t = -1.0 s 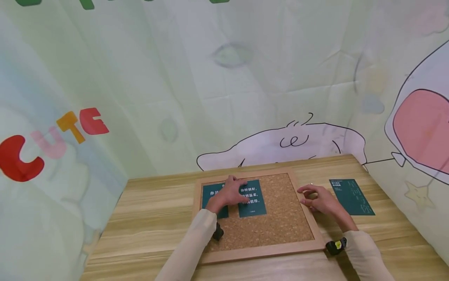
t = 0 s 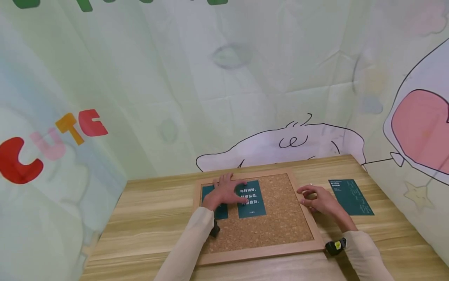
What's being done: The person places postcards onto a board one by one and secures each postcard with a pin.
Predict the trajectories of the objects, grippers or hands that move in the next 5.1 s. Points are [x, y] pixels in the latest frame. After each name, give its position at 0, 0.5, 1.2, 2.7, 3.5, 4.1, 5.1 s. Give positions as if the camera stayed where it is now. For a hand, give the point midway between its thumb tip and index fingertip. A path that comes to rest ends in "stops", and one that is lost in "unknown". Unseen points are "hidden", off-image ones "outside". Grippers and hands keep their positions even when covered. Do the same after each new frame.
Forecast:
small white push pin: hidden hidden hidden hidden [321, 193] hidden [266, 181]

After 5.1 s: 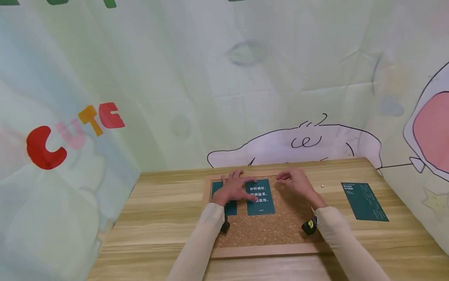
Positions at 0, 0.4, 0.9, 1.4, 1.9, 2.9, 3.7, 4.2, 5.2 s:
small white push pin: [276, 180] [268, 181] [266, 181] [265, 182] [265, 182] hidden hidden hidden hidden
right hand: [268, 179] [260, 181] stops

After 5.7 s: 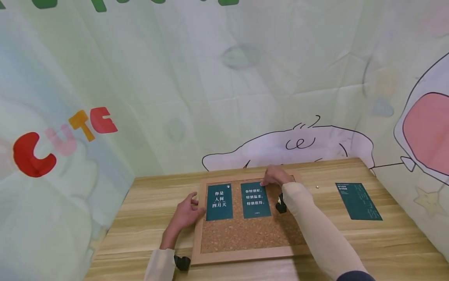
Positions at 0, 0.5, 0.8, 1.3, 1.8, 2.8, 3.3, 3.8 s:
right hand: [255, 181] [255, 181] [255, 182] [255, 178] [279, 169] [349, 194] stops

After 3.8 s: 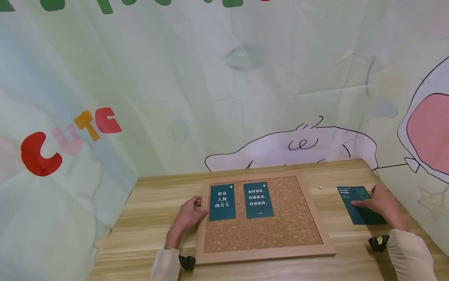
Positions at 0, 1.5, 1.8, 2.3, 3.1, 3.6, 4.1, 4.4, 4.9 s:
teal postcard with small text and line drawings: [361, 205] [356, 204] [346, 196] [323, 191] [292, 195] [288, 197] stops
right hand: [354, 197] [346, 193] [337, 187] [313, 183] [282, 186] [280, 187] stops

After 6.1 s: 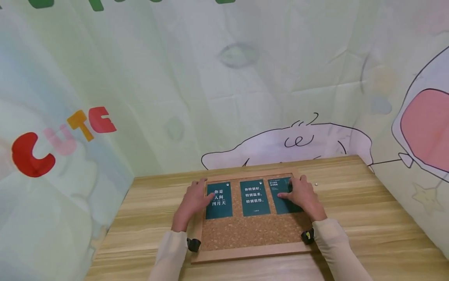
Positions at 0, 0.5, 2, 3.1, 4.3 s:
left hand: [204, 185] [254, 185] [267, 188] unknown
right hand: [275, 189] [275, 188] [275, 188] [306, 184] [304, 184]

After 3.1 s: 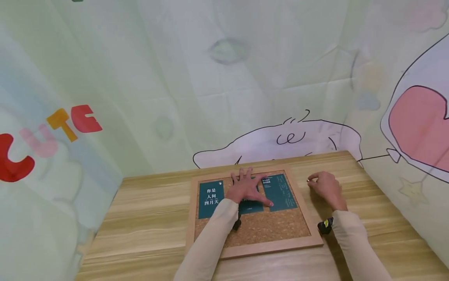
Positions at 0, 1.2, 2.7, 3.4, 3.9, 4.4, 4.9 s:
small white push pin: [308, 180] hidden [283, 177] [283, 176] hidden hidden hidden
right hand: [299, 181] [296, 181] [274, 178] [273, 176] [275, 173] [276, 172] [277, 170]

